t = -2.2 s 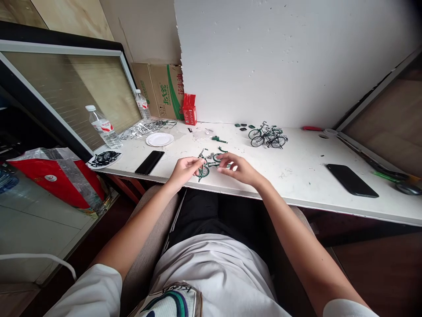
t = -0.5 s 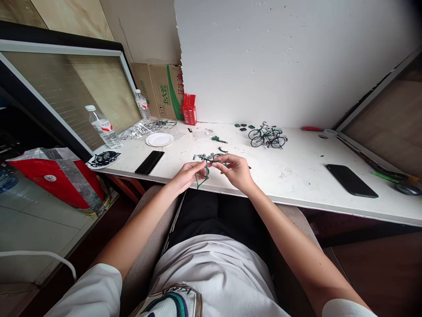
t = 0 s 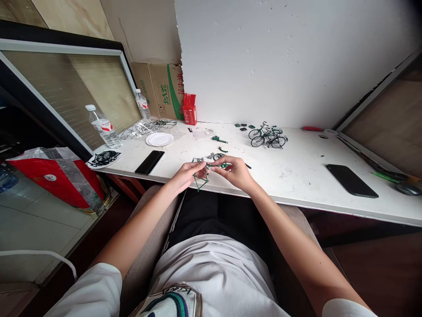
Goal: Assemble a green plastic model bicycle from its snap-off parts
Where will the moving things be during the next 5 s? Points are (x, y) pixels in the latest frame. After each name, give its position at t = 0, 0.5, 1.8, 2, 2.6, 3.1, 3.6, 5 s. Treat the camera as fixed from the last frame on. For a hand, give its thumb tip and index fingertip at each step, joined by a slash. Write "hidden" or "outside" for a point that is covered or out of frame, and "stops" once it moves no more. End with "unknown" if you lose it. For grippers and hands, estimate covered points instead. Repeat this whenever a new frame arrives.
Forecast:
green model bicycle frame: (200, 174) (200, 170) (196, 171) (195, 171) (197, 172) (194, 169) (200, 167) (200, 168)
curved green mudguard piece: (223, 150) (223, 150) (223, 150) (223, 150) (223, 150) (223, 149) (224, 145) (210, 160)
left hand: (207, 162)/(209, 168) (201, 157)/(202, 159) (199, 155)/(199, 160) (198, 155)/(198, 160) (201, 159)/(201, 164) (199, 156)/(198, 161) (205, 155)/(204, 157) (204, 158)/(204, 157)
right hand: (211, 168)/(212, 166) (230, 164)/(229, 156) (220, 170)/(219, 159) (221, 170)/(221, 163) (234, 152)/(231, 152) (226, 150)/(227, 153) (226, 146)/(223, 148) (210, 165)/(208, 164)

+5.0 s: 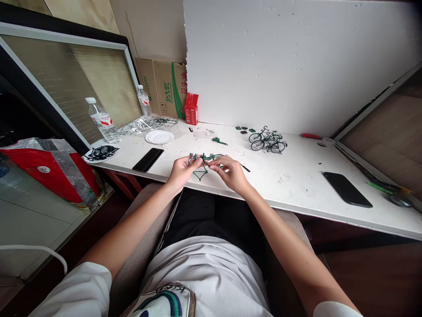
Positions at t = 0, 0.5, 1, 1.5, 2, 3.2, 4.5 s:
green model bicycle frame: (200, 168) (198, 168) (200, 168) (200, 168) (198, 168) (204, 176) (204, 188)
curved green mudguard piece: (211, 161) (210, 162) (210, 160) (210, 160) (208, 159) (214, 169) (216, 185)
left hand: (204, 158)/(204, 157) (204, 160)/(204, 157) (204, 160)/(203, 158) (206, 164)/(203, 158) (205, 163)/(200, 158) (211, 174)/(207, 166) (212, 190)/(213, 184)
right hand: (210, 166)/(208, 165) (209, 170)/(205, 168) (211, 167)/(206, 166) (212, 166)/(207, 167) (218, 163)/(209, 162) (219, 170)/(220, 172) (212, 177)/(212, 180)

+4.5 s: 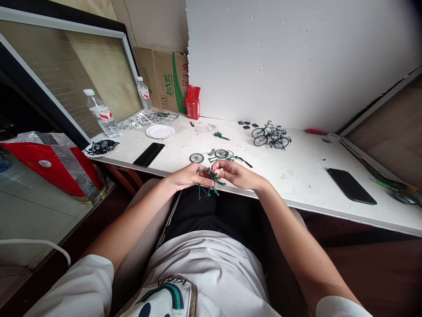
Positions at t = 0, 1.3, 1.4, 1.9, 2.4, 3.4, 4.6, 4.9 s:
curved green mudguard piece: (219, 180) (217, 187) (217, 187) (217, 189) (216, 184) (217, 173) stops
left hand: (214, 185)/(216, 180) (212, 190)/(216, 186) (213, 190)/(216, 185) (212, 191)/(213, 188) (211, 186)/(215, 181) (215, 177)/(216, 172) (216, 179)/(215, 174) (216, 179)/(215, 176)
right hand: (215, 172)/(214, 175) (215, 180)/(214, 183) (216, 181)/(214, 183) (216, 182)/(216, 185) (216, 176)/(215, 181) (219, 162)/(218, 165) (215, 163)/(216, 166) (214, 165)/(214, 166)

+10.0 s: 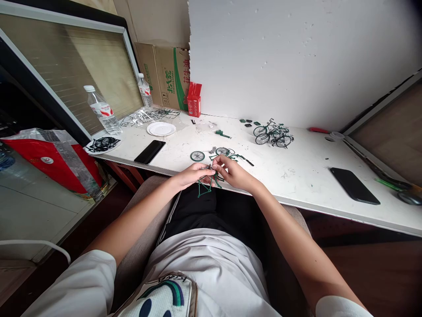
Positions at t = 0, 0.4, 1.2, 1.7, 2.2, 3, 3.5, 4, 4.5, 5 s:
curved green mudguard piece: (219, 179) (219, 179) (219, 180) (220, 181) (219, 183) (220, 184) (221, 183) (221, 185) stops
left hand: (218, 173)/(218, 174) (218, 172)/(217, 175) (218, 173)/(217, 177) (218, 174)/(216, 178) (217, 175)/(215, 180) (218, 177)/(217, 180) (219, 176)/(217, 181) (220, 178)/(218, 181) (220, 180)/(219, 183) (220, 181)/(219, 184)

